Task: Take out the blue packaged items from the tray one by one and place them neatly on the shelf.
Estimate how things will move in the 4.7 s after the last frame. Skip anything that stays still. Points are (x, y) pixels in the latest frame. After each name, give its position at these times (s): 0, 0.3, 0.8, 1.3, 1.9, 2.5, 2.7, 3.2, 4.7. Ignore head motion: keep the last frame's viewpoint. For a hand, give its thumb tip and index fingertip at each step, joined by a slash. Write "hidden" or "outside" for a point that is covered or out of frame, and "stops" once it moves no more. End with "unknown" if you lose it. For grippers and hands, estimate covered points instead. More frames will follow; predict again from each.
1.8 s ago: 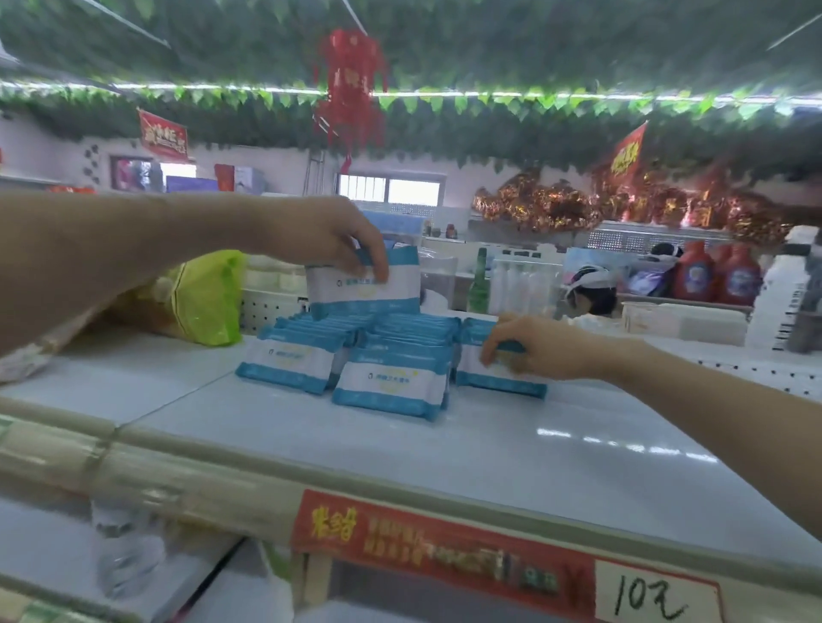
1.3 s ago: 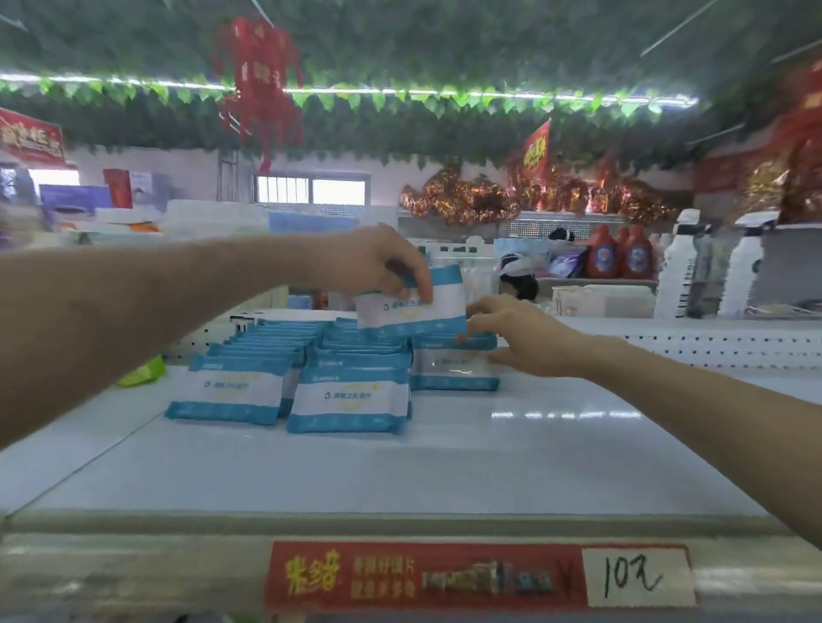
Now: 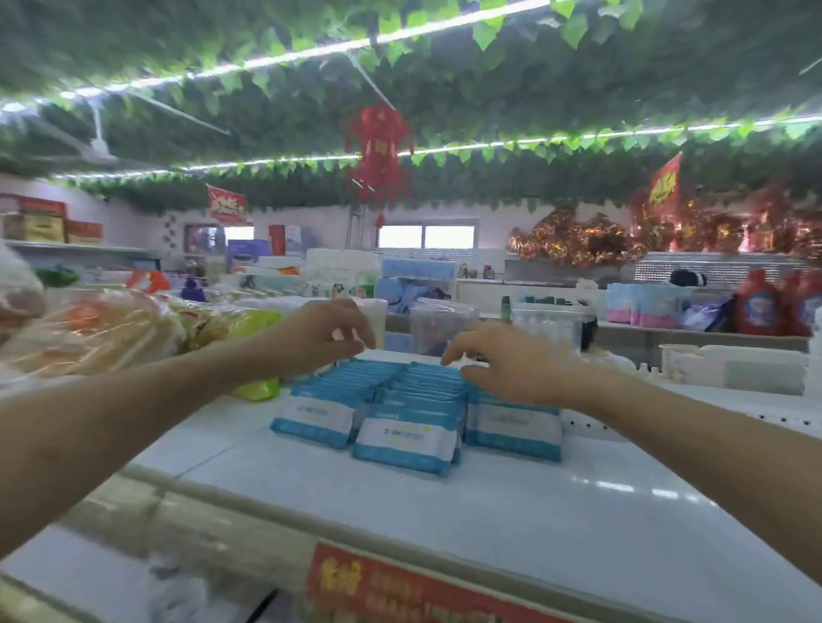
left hand: (361, 346)/(371, 352) outside unknown
right hand: (462, 369)/(442, 364) (126, 441)/(101, 437) unknown

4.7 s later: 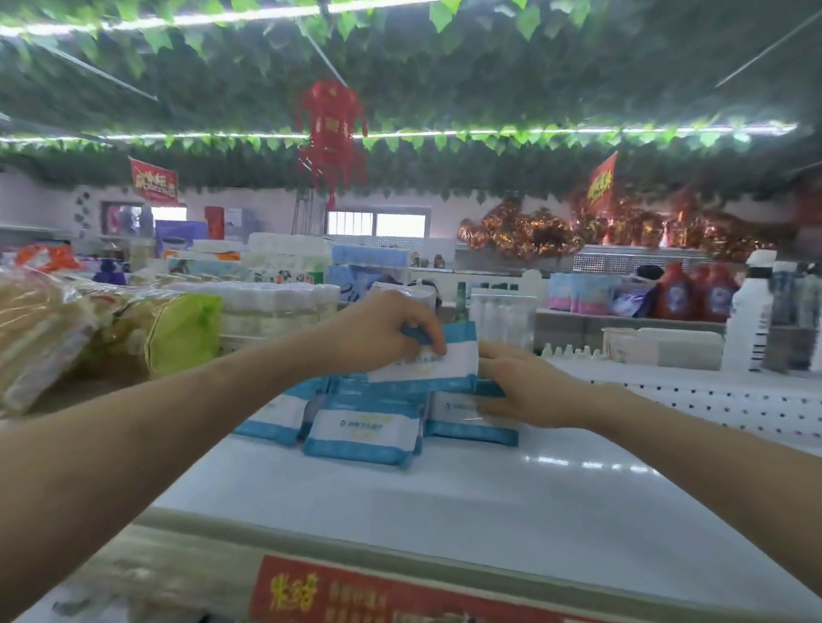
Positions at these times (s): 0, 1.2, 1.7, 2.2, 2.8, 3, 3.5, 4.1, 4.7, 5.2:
blue and white wipes pack: (424, 360) (482, 416) (454, 437) (454, 437) (454, 437) (454, 437) (454, 437) (454, 437) (454, 437) hidden
blue and white wipes pack: hidden hidden hidden hidden hidden hidden hidden outside (320, 393) (361, 385)
blue and white wipes pack: hidden hidden hidden hidden hidden hidden hidden outside (495, 430) (473, 415)
left hand: (416, 344)/(444, 351) (473, 405)/(494, 404) (209, 418)/(232, 409) unknown
right hand: (480, 406)/(454, 373) (545, 369)/(529, 360) (279, 380)/(260, 373) unknown

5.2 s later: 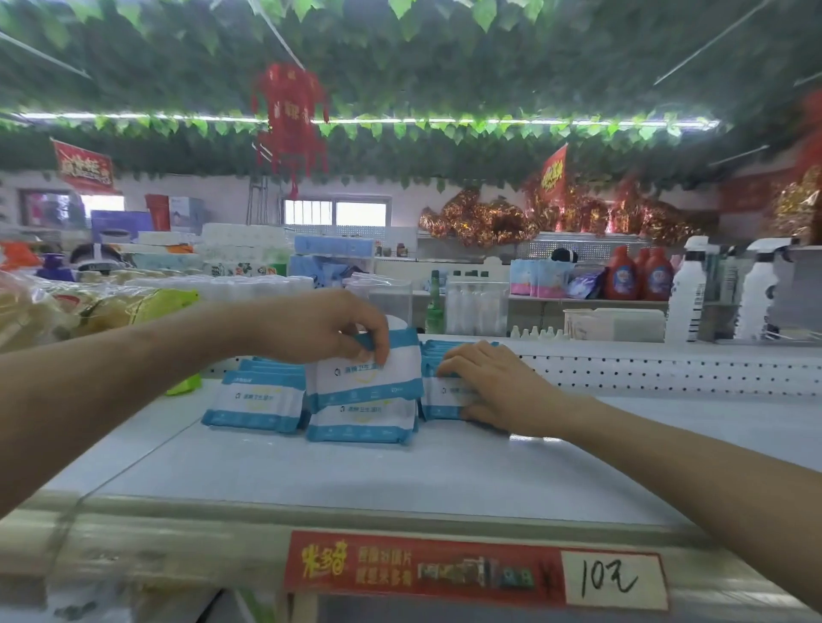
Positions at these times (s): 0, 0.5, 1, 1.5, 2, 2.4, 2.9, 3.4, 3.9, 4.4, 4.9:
blue and white wipes pack: (366, 370) (454, 376) (477, 401) (464, 401) (464, 401) hidden hidden hidden hidden hidden hidden
left hand: (372, 348)/(384, 360) (453, 354)/(466, 362) (477, 385)/(490, 388) (360, 354)/(370, 360) (137, 423)/(151, 426) unknown
right hand: (461, 413)/(442, 374) (514, 401)/(500, 343) (521, 406)/(507, 355) (476, 420)/(453, 374) (411, 390)/(384, 342) outside unknown

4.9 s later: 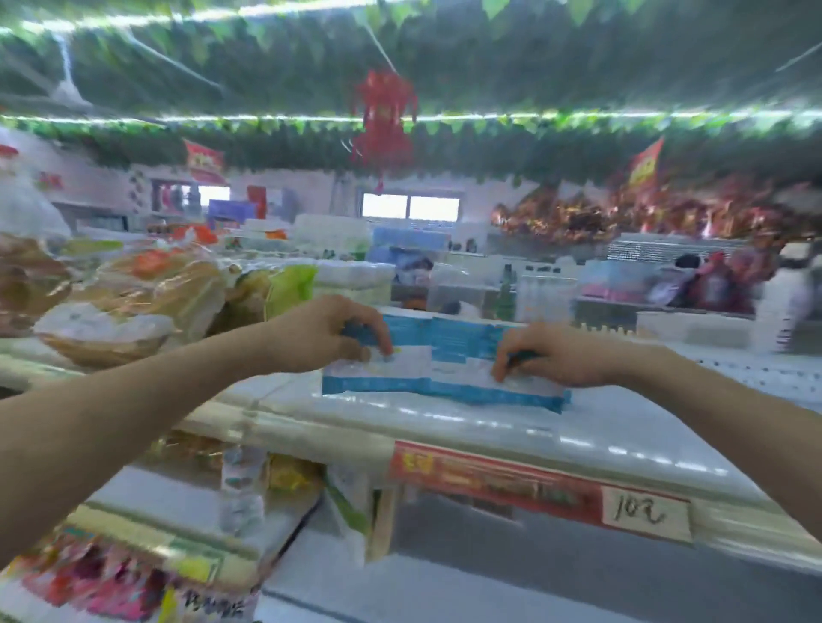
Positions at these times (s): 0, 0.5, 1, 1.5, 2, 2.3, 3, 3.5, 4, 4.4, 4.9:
blue and white wipes pack: (376, 367) (444, 343) (512, 355) (534, 383) stops
blue and white wipes pack: (498, 383) (530, 372) (535, 380) hidden hidden hidden hidden hidden hidden hidden hidden
left hand: (368, 354)/(386, 351) (436, 332)/(455, 332) (505, 348)/(525, 347) (528, 370)/(538, 374) (183, 419)/(200, 411) unknown
right hand: (511, 368)/(499, 380) (550, 380)/(517, 372) (591, 384)/(563, 374) (634, 325)/(616, 336) (264, 427)/(245, 421) outside unknown

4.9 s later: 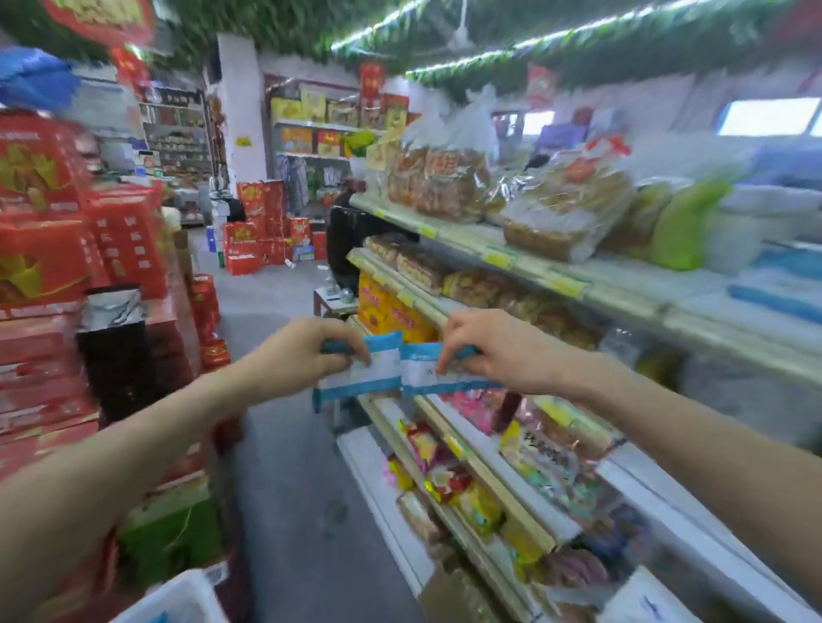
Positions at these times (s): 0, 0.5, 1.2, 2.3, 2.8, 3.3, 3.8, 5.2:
blue and white wipes pack: (358, 369) outside outside outside outside stops
blue and white wipes pack: (447, 367) outside outside hidden hidden hidden hidden hidden
blue and white wipes pack: outside outside outside outside outside outside outside (201, 598)
left hand: (342, 365)/(365, 360) outside outside outside outside (484, 312)/(485, 309) outside outside
right hand: (463, 372)/(446, 375) outside outside outside outside (549, 313)/(533, 305) outside (225, 567)/(186, 600)

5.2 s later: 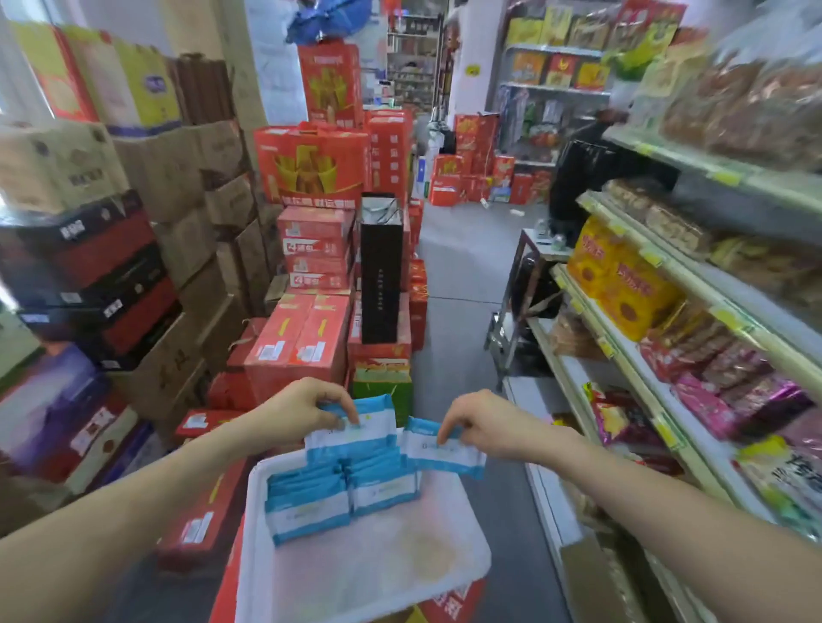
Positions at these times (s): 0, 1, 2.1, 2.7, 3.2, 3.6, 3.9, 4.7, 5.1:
blue and white wipes pack: (308, 515) (308, 515) (308, 515) (308, 515) (308, 515) (308, 515) (308, 515) (308, 515) (325, 511)

